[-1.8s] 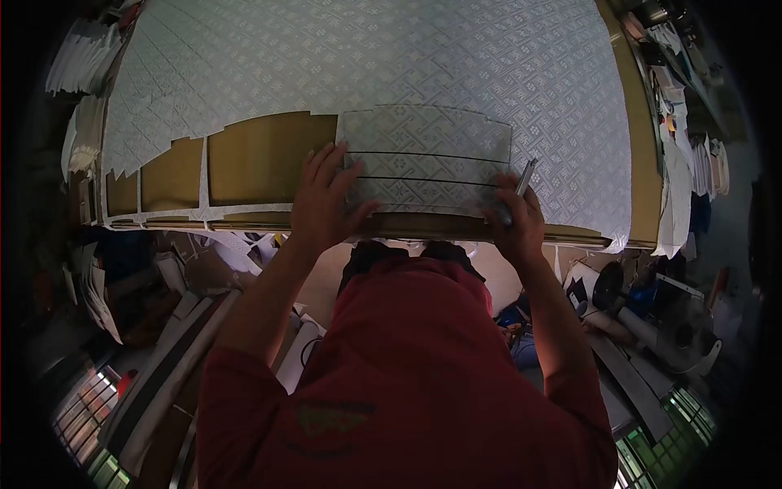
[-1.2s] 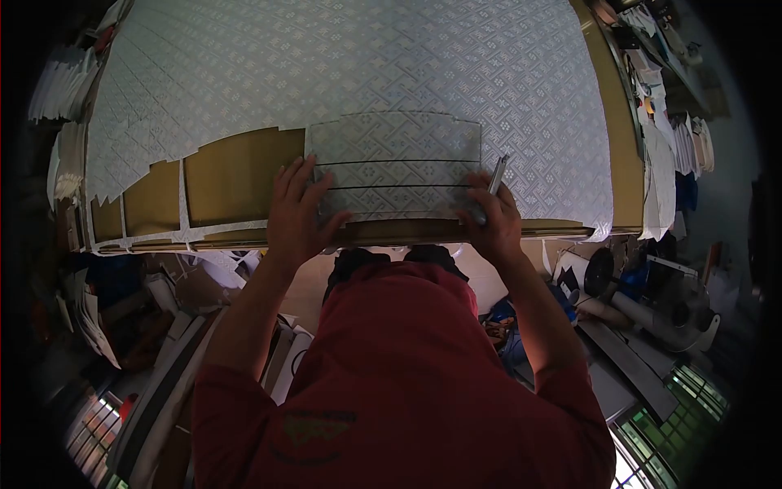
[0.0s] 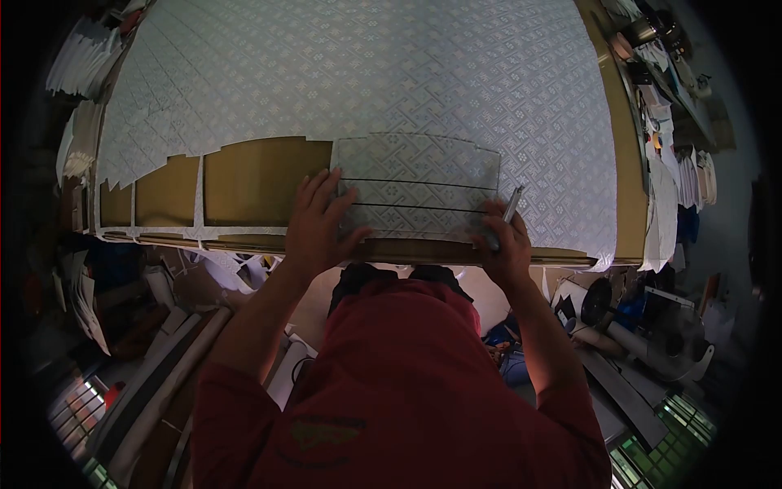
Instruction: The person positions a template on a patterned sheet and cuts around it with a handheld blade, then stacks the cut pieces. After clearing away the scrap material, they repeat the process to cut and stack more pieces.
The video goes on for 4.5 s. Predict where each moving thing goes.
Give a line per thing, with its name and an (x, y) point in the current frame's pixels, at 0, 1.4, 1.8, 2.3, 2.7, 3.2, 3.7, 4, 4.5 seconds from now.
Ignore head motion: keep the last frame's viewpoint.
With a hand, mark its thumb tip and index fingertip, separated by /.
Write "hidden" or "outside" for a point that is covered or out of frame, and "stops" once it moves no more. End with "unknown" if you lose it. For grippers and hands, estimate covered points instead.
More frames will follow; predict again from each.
clear template with black lines: (415, 186) (430, 188) (433, 188) (429, 191) (429, 193) (428, 193) (428, 190) (419, 188) (420, 188)
metal cutting knife: (510, 210) (511, 209) (526, 231) (522, 254) (524, 238) (520, 237) (490, 240) (485, 242) (373, 263)
left hand: (363, 229)/(351, 192) (411, 209)/(469, 217) (435, 204)/(468, 217) (405, 199)/(469, 217) (405, 212)/(468, 220) (431, 209)/(468, 218) (432, 210)/(467, 217) (432, 208)/(465, 215) (428, 205)/(465, 221)
right hand: (474, 237)/(487, 221) (481, 238)/(493, 222) (500, 258)/(509, 244) (516, 262)/(516, 252) (518, 243)/(519, 237) (517, 244)/(517, 238) (475, 245)/(474, 239) (466, 246)/(466, 238) (375, 270)/(370, 259)

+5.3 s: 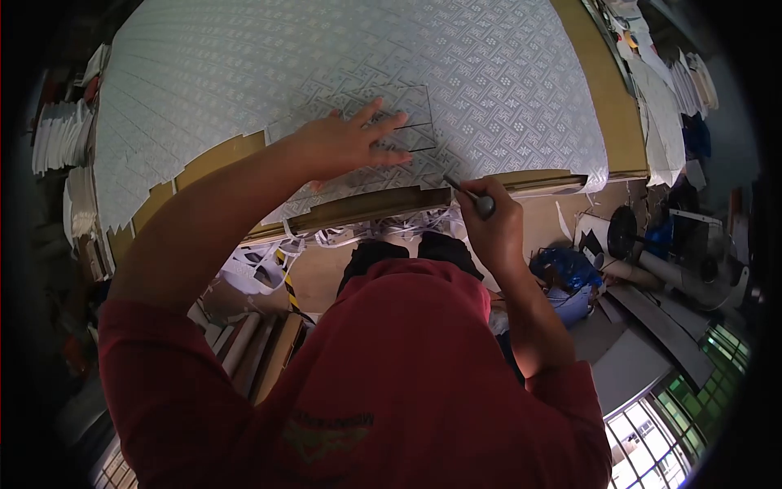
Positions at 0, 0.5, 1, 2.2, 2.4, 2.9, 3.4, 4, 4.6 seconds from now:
clear template with black lines: (360, 147) (354, 146) (353, 142) (353, 144) (357, 139) (358, 139) (348, 145) stops
metal cutting knife: (468, 194) (457, 185) (454, 196) (455, 75) (445, 70) (434, 75) (427, 97) (415, 99) (423, 84)
left hand: (329, 165)/(405, 158) (315, 175)/(405, 161) (320, 169)/(403, 157) (366, 157)/(403, 157) (364, 154)/(406, 155) (349, 155)/(407, 159) (368, 159)/(411, 155) (373, 165)/(408, 157) (366, 166)/(405, 161)
right hand: (460, 194)/(465, 186) (448, 179)/(459, 180) (446, 190)/(456, 191) (453, 81)/(452, 74) (441, 78)/(439, 73) (426, 83)/(425, 79) (418, 98)/(424, 93) (406, 99)/(414, 95) (419, 82)/(423, 75)

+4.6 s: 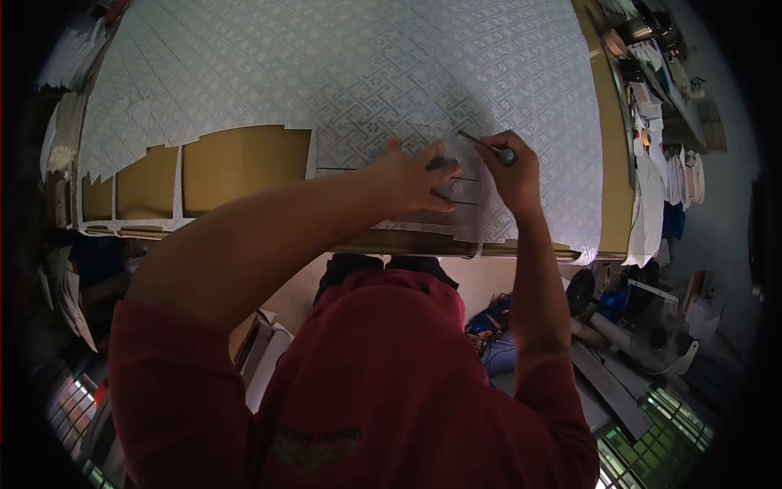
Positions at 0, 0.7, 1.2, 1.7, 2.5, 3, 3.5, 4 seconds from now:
metal cutting knife: (489, 147) (452, 119) (377, 110) (360, 91) (361, 99) (365, 109) (340, 116) (315, 97)
left hand: (411, 204)/(448, 209) (414, 200)/(448, 207) (449, 208)/(462, 169) (429, 207)/(456, 210) (427, 208)/(451, 212) (445, 211)/(460, 172) (446, 215)/(457, 176) (444, 221)/(455, 186)
right hand: (487, 144)/(492, 138) (448, 124)/(449, 117) (372, 117)/(373, 108) (362, 100)/(356, 95) (359, 106)/(356, 101) (358, 114)/(356, 106) (335, 121)/(336, 114) (324, 108)/(317, 103)

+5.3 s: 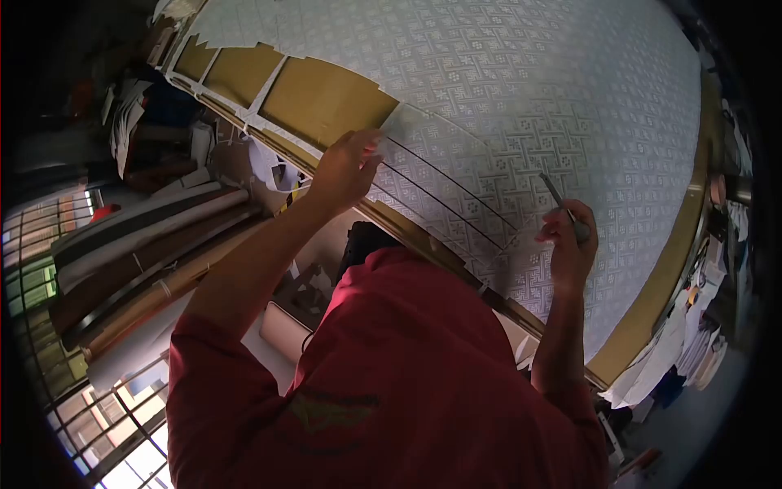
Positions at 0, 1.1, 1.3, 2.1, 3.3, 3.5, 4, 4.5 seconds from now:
clear template with black lines: (446, 189) (557, 255) (562, 259) (533, 264) (566, 282) (565, 276) (571, 291) (564, 283)
metal cutting knife: (562, 204) (586, 294) (565, 291) (491, 289) (576, 373) (589, 363) (602, 342) (600, 341)
cut patterned sheet piece: (442, 191) (442, 191) (444, 182) (224, 27) (262, 17) stops
left hand: (381, 166)/(383, 141) (401, 162)/(390, 128) (399, 151)/(395, 145) (247, 55)/(227, 39) (513, 279)/(528, 244) (511, 277)/(527, 242) (514, 290)/(537, 262) (515, 296)/(532, 260)
right hand: (561, 212)/(563, 202) (565, 294)/(571, 288) (544, 288)/(545, 284) (477, 283)/(479, 276) (556, 367)/(569, 367) (568, 363)/(580, 363) (567, 341)/(587, 341) (568, 336)/(588, 337)

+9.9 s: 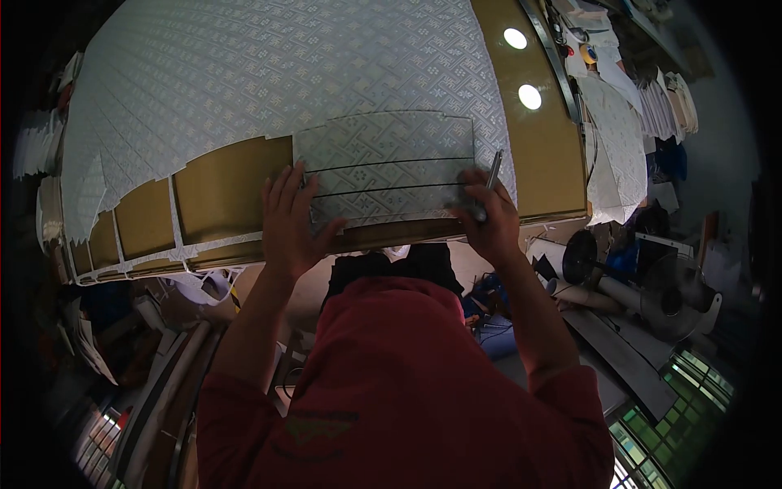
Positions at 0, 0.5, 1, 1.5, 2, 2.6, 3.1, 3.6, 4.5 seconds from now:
clear template with black lines: (386, 167) (390, 166) (388, 166) (383, 168) (384, 167) (382, 168) (383, 169) (380, 169) (402, 168)
left hand: (341, 219)/(314, 177) (340, 218)/(316, 177) (342, 220)/(316, 177) (340, 220)/(313, 178) (340, 220)/(314, 178) (341, 220)/(312, 181) (340, 219)/(313, 180) (326, 206)/(323, 184) (405, 180)/(448, 186)

